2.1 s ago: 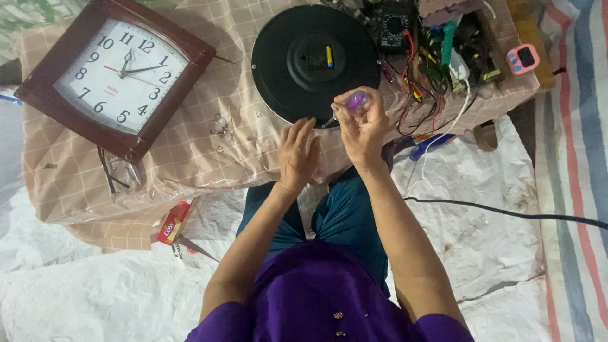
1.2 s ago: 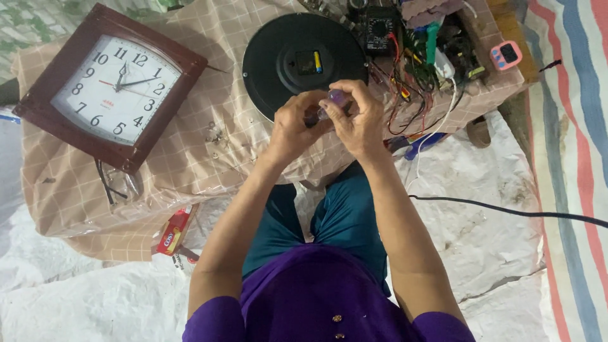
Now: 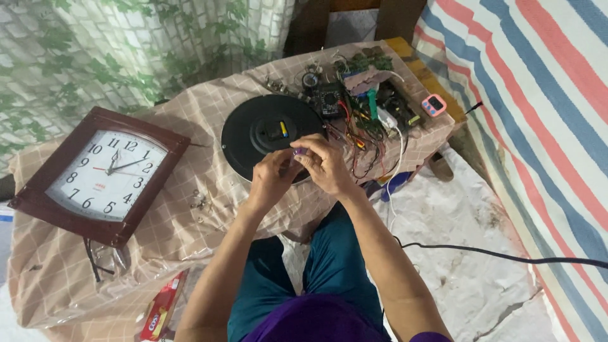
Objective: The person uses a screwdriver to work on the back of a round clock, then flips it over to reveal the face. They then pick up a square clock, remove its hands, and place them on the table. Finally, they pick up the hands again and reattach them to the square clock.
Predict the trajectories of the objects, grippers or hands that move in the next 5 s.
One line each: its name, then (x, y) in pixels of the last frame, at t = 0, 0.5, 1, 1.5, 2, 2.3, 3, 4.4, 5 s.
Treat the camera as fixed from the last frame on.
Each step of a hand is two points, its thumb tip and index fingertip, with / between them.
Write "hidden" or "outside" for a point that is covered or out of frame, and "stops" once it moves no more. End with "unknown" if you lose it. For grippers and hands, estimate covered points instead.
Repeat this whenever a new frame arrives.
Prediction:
right hand: (295, 154)/(292, 145) (292, 158)/(292, 144) (293, 156)/(295, 148) (293, 156)/(292, 148) (293, 155)/(285, 147) (283, 156)/(288, 148) (287, 156)/(288, 149) stops

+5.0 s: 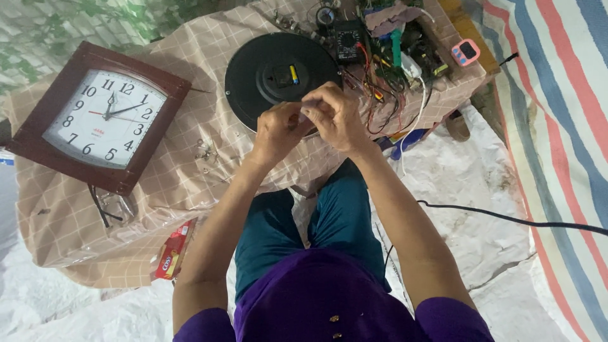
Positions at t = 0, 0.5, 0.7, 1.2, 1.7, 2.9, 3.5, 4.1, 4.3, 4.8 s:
left hand: (311, 122)/(304, 111) (309, 121)/(303, 116) (313, 126)/(302, 115) (306, 124)/(303, 114) (311, 127)/(304, 124) (313, 124)/(307, 110) (312, 122)/(310, 113) (314, 124)/(311, 116) (286, 132)/(284, 122) (277, 148)/(276, 140)
right hand: (304, 107)/(304, 101) (304, 105)/(298, 101) (304, 101)/(301, 99) (299, 115)/(297, 104) (297, 108)/(306, 105) (307, 111)/(306, 100) (311, 104)/(308, 95) (308, 108)/(311, 97) (309, 99)/(318, 93) (304, 109)/(305, 100)

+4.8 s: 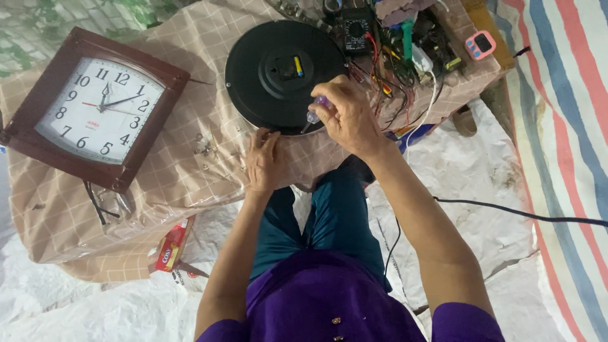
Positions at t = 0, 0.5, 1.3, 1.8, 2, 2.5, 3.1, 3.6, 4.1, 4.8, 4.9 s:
purple-handled screwdriver: (315, 112) (314, 112) (317, 115) (316, 112) (316, 113) (312, 113) (312, 107) (317, 101) (320, 102) (382, 117) (385, 110)
left hand: (280, 143)/(280, 135) (281, 145)/(280, 135) (279, 147)/(278, 135) (279, 147)/(278, 135) (280, 144)/(279, 133) (281, 144)/(279, 135) (314, 125)/(313, 110) (315, 120)/(313, 115) (317, 122)/(318, 111) (250, 121)/(230, 104) (248, 117)/(230, 106)
right hand: (310, 105)/(311, 95) (305, 97)/(317, 89) (312, 114)/(322, 101) (311, 100)/(330, 96) (312, 108)/(321, 91) (299, 101)/(320, 101) (305, 112)/(311, 95) (302, 100)/(320, 98) (313, 106)/(322, 96) (421, 125)/(415, 127) (417, 123)/(416, 124)

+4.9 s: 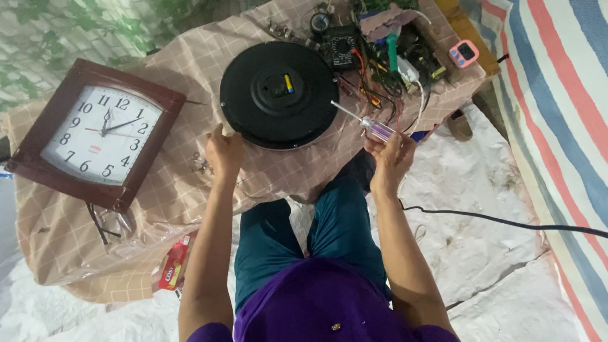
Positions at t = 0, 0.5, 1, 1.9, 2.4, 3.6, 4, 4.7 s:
round wall clock with white face and black back: (279, 95) (277, 95) (270, 100) (258, 118) stops
purple-handled screwdriver: (367, 123) (368, 114) (366, 116) (344, 97) (336, 95) (332, 96) (330, 96) (326, 90)
left hand: (238, 135)/(221, 125) (235, 133)/(226, 126) (221, 132)/(220, 131) (215, 155)/(203, 142) (215, 156)/(202, 142) (213, 156)/(200, 142) stops
right hand: (398, 133)/(397, 134) (395, 127)/(396, 128) (392, 127)/(394, 127) (352, 95)/(360, 88) (344, 91)/(350, 84) (340, 88)/(345, 82) (332, 93)/(339, 82) (333, 86)/(333, 73)

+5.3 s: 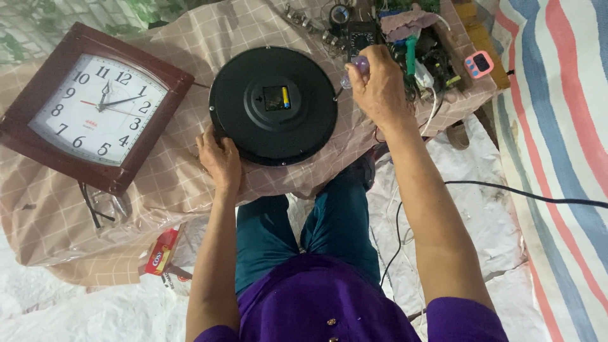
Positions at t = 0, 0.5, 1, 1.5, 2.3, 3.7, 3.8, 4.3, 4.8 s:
round wall clock with white face and black back: (273, 105) (272, 106) (273, 104) (273, 106) (272, 106) (279, 104) (284, 95) (308, 66) (271, 106)
purple-handled screwdriver: (351, 75) (352, 83) (349, 78) (355, 83) (353, 89) (356, 95) stops
left hand: (225, 142)/(214, 122) (224, 142)/(213, 123) (225, 141)/(214, 122) (225, 142)/(215, 124) (226, 142)/(214, 124) (234, 130)/(225, 125) (234, 130)/(227, 125) (240, 105)/(242, 96) (185, 108)/(222, 92)
right hand: (352, 65)/(362, 58) (354, 72)/(356, 64) (348, 77)/(351, 66) (359, 75)/(365, 72) (355, 105)/(364, 96) (316, 121)/(328, 110) (320, 120)/(336, 107) (332, 124)/(355, 105) (306, 161)/(302, 141)

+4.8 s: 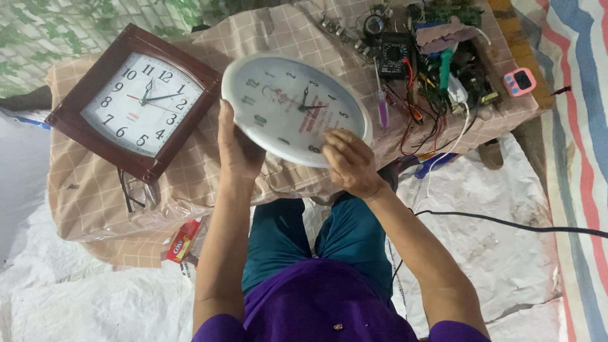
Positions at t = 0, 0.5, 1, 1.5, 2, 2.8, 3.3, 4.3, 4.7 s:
round wall clock with white face and black back: (296, 109) (294, 127) (292, 127) (292, 127) (302, 141) (302, 123) (307, 120) (303, 119) (309, 120)
left hand: (217, 106)/(251, 94) (244, 141)/(249, 133) (245, 133)/(238, 124) (242, 127)/(234, 118) (245, 129)/(234, 112) (270, 152)/(261, 140) (273, 155)/(263, 145) (269, 167)/(243, 148) (273, 178)/(255, 156)
right hand: (326, 164)/(324, 145) (306, 174)/(300, 167) (338, 162)/(348, 145) (337, 151)/(343, 144) (341, 172)/(344, 162) (338, 146)/(335, 147) (344, 145)/(339, 147) (362, 182)/(365, 172) (366, 191)/(363, 182)

